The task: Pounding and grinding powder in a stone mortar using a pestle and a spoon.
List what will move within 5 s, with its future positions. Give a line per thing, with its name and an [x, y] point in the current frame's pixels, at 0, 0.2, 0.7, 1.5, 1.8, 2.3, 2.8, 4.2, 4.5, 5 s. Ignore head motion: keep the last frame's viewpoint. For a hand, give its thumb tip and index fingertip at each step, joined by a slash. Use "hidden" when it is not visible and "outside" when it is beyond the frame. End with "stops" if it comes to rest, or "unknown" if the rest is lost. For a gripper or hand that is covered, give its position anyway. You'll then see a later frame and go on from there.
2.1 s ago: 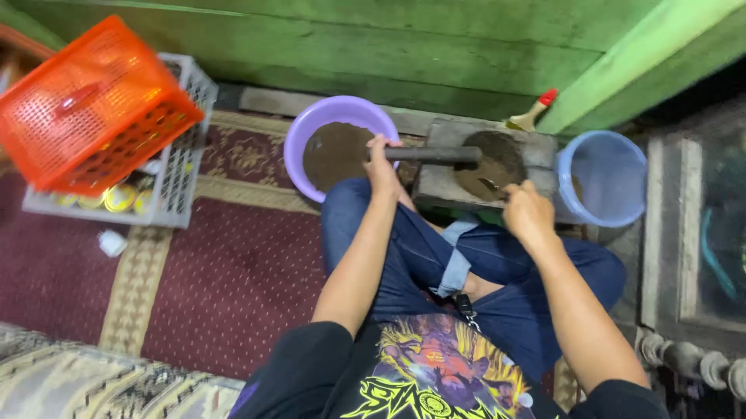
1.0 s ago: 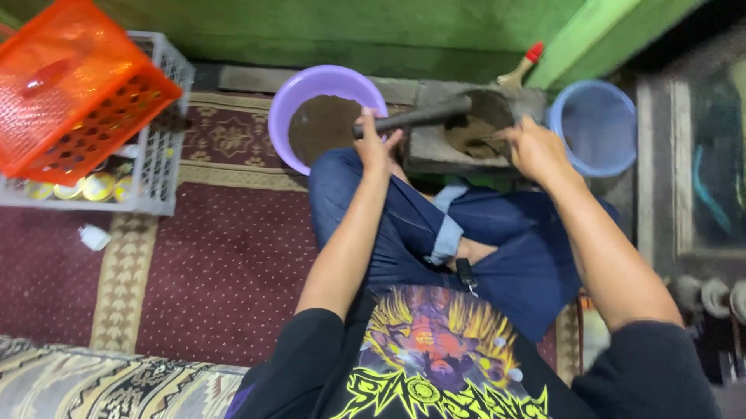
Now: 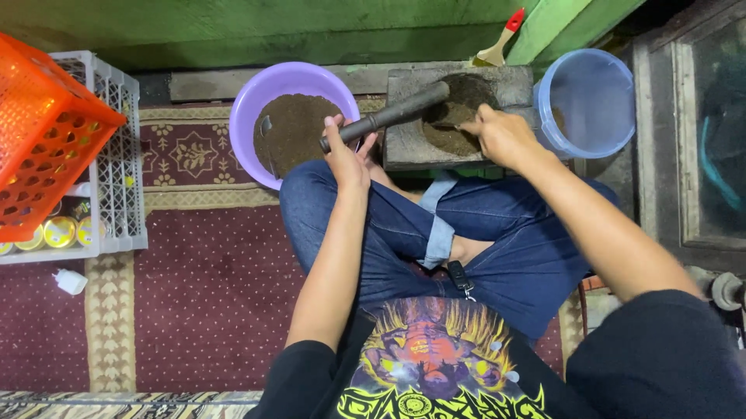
dark metal pestle: [386, 116] [386, 116] [386, 117] [387, 116] [386, 116] [389, 117] [426, 72] [441, 101] [430, 82] [432, 88]
metal spoon: [457, 126] [479, 115] [495, 129] [496, 137] [492, 127] [488, 136] [505, 129] [514, 103] [474, 143] [482, 124]
left hand: [325, 119]/[337, 116] [326, 120]/[338, 117] [326, 120]/[339, 117] [325, 121]/[339, 119] [324, 121]/[338, 119] [327, 118]/[345, 125] [395, 33]/[387, 62] [421, 81]/[431, 106] [373, 72]/[397, 93] [397, 67]/[409, 93]
right hand: [481, 133]/[464, 133] [500, 109]/[488, 116] [527, 137]/[514, 136] [526, 139]/[517, 141] [521, 127]/[511, 133] [505, 155]/[498, 143] [512, 135]/[507, 126] [522, 119]/[518, 111] [470, 160]/[467, 153] [484, 136]/[480, 133]

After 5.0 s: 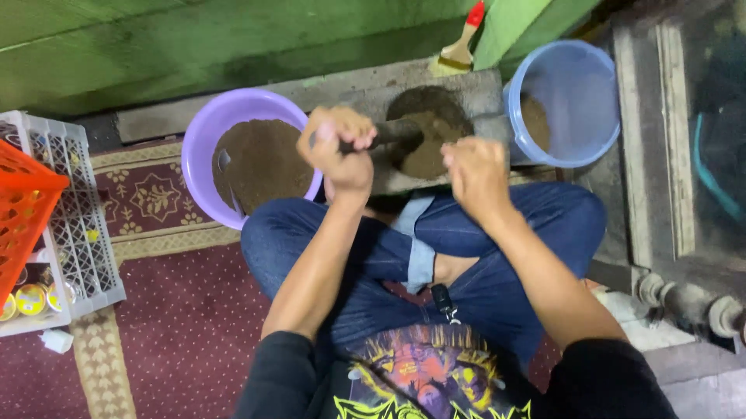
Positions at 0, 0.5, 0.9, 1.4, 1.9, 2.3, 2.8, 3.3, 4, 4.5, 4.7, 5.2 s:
dark metal pestle: [373, 136] [398, 129] [390, 159] [367, 144] [358, 135] [377, 132] [393, 134] [397, 149] [401, 129] [397, 134] [373, 137] [375, 137]
metal spoon: [448, 144] [438, 179] [479, 146] [440, 163] [434, 157] [466, 134] [466, 157] [466, 170] [479, 141] [472, 123] [433, 152] [437, 131]
left hand: [327, 120]/[349, 143] [369, 100]/[385, 120] [383, 159]/[386, 180] [307, 147]/[338, 165] [292, 136]/[325, 156] [341, 112]/[360, 134] [371, 111]/[388, 138] [392, 144]/[403, 166] [392, 104]/[402, 138] [393, 95]/[396, 127] [345, 114]/[350, 149] [348, 121]/[353, 155]
right hand: [450, 157]/[447, 154] [450, 204]/[440, 193] [493, 164]/[486, 157] [452, 172]/[445, 167] [438, 168]/[430, 166] [466, 142]/[470, 142] [479, 170]/[473, 166] [482, 191]/[473, 184] [489, 146]/[485, 148] [485, 131]/[478, 120] [437, 175]/[427, 163] [441, 134]/[435, 134]

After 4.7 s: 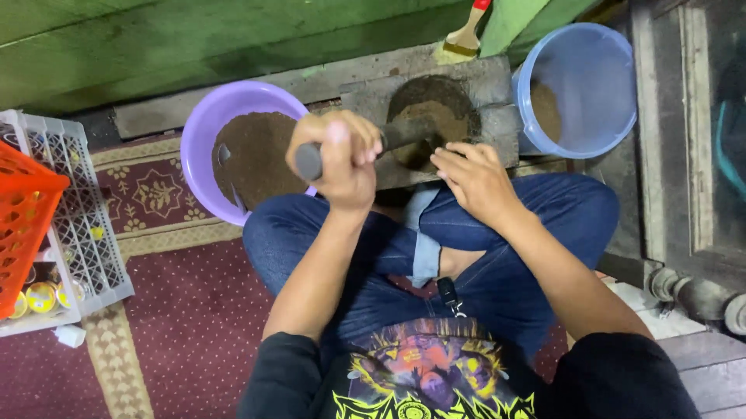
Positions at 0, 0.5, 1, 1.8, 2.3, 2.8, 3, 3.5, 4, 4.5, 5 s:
dark metal pestle: [373, 142] [375, 140] [378, 131] [358, 139] [359, 146] [368, 138] [371, 131] [365, 127] [343, 128] [365, 129] [367, 127]
metal spoon: [436, 149] [441, 126] [473, 116] [435, 159] [432, 133] [450, 131] [443, 162] [445, 166] [432, 134] [452, 130] [463, 112]
left hand: [342, 119]/[349, 154] [347, 124]/[353, 158] [355, 100]/[363, 129] [314, 128]/[324, 153] [316, 135]/[325, 162] [350, 111]/[356, 139] [348, 110]/[350, 144] [334, 105]/[341, 136] [289, 115]/[302, 138] [349, 98]/[357, 128] [347, 100]/[354, 124]
right hand: [440, 172]/[430, 160] [445, 130]/[438, 130] [482, 126]/[476, 121] [443, 182]/[436, 178] [437, 153]/[431, 149] [457, 150]/[451, 145] [455, 191]/[448, 183] [452, 195]/[447, 185] [436, 152]/[430, 146] [465, 149]/[457, 142] [470, 119]/[462, 112]

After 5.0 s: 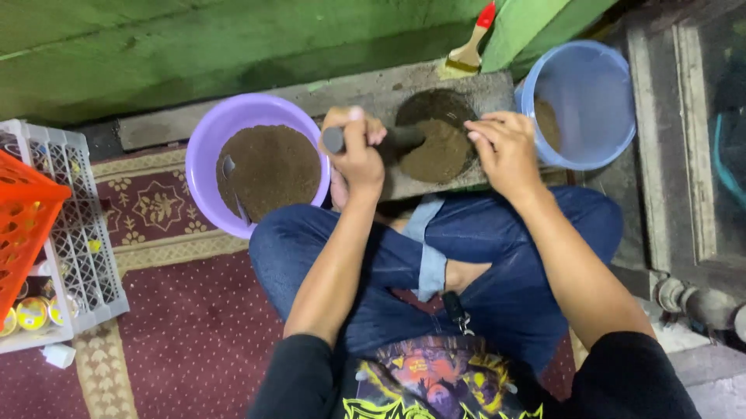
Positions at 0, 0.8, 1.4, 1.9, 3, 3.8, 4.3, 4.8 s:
dark metal pestle: [378, 139] [365, 143] [367, 132] [366, 138] [392, 132] [390, 151] [395, 144] [380, 162]
metal spoon: [467, 126] [447, 153] [449, 175] [436, 143] [436, 169] [447, 149] [451, 142] [445, 169]
left hand: [359, 112]/[365, 135] [342, 123]/[349, 150] [327, 112]/[337, 138] [327, 123]/[335, 144] [384, 102]/[388, 131] [381, 129]/[384, 153] [388, 119]/[392, 143] [382, 159]/[373, 186]
right hand: [473, 133]/[466, 126] [458, 174]/[450, 169] [454, 201]/[449, 193] [447, 159]/[439, 151] [453, 181]/[446, 178] [453, 168]/[446, 161] [462, 156]/[456, 149] [450, 195]/[443, 187]

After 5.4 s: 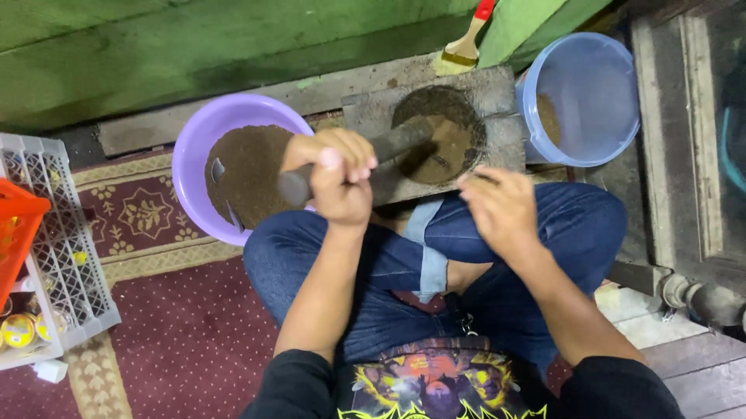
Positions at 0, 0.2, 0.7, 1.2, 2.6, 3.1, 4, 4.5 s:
dark metal pestle: [365, 156] [387, 138] [397, 143] [360, 159] [364, 160] [350, 165] [393, 181] [391, 187]
metal spoon: [459, 176] [469, 120] [462, 179] [413, 172] [465, 159] [470, 143] [497, 130] [495, 139]
left hand: [339, 138]/[345, 169] [377, 111]/[381, 137] [392, 120]/[395, 147] [316, 168]/[328, 184] [339, 140]/[348, 165] [320, 146]/[330, 172] [398, 151]/[403, 179] [394, 154]/[403, 185]
right hand: [467, 186]/[462, 179] [480, 134]/[475, 127] [486, 199]/[477, 194] [422, 196]/[417, 185] [487, 169]/[479, 170] [487, 155]/[480, 152] [523, 141]/[513, 130] [513, 153]/[508, 143]

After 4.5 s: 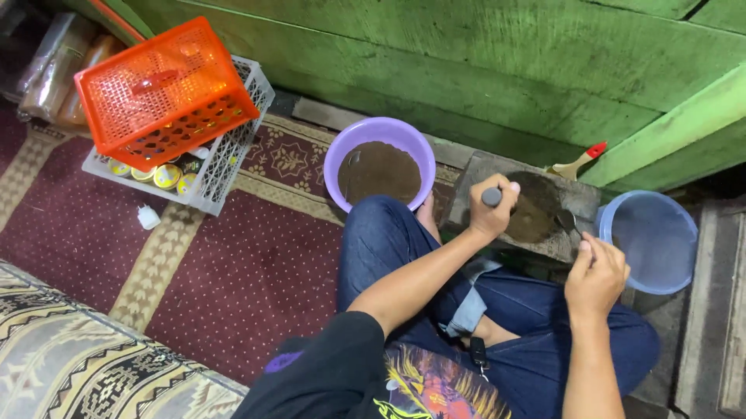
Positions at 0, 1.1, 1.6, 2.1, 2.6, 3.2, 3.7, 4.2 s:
dark metal pestle: [499, 203] [502, 194] [500, 192] [506, 196] [506, 188] [502, 183] [490, 172] [463, 173]
metal spoon: [575, 229] [579, 227] [560, 225] [552, 239] [543, 227] [572, 212] [546, 232] [516, 232]
left hand: [514, 182]/[508, 205] [503, 165]/[498, 187] [505, 169]/[499, 188] [514, 170]/[507, 193] [518, 163]/[511, 184] [504, 156]/[498, 177] [473, 142]/[468, 161] [429, 138]/[428, 154]
right hand: [585, 245]/[584, 237] [590, 240]/[586, 231] [563, 239]/[561, 229] [557, 245]/[553, 239] [548, 238]/[546, 228] [577, 225]/[575, 216] [558, 251]/[550, 242] [522, 250]/[520, 243]

